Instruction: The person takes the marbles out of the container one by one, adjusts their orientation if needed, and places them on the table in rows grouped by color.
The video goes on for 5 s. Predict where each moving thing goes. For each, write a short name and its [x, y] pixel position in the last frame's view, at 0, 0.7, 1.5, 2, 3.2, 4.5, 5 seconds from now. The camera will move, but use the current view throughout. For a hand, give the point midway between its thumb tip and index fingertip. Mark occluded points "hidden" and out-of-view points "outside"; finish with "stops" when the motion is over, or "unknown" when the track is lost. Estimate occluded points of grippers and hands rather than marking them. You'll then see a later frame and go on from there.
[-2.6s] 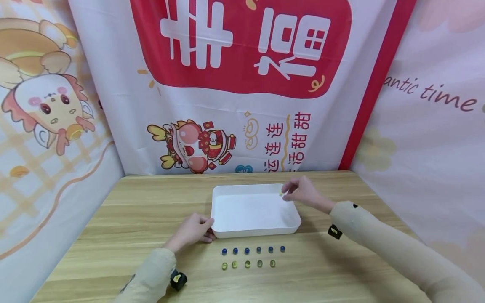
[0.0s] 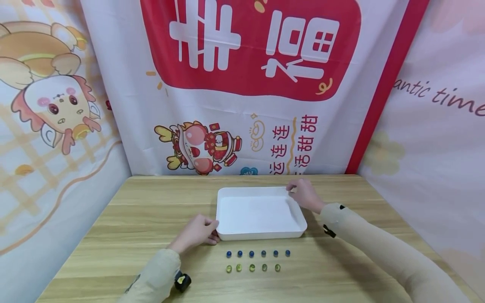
right hand: [284, 192] [287, 192] [291, 202] [290, 228] [288, 266] [287, 266] unknown

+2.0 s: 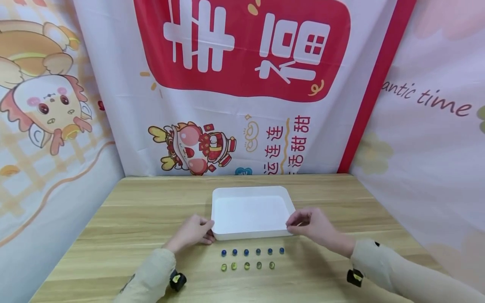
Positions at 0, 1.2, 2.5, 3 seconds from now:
right hand: [283, 226] [281, 263] [280, 264] unknown

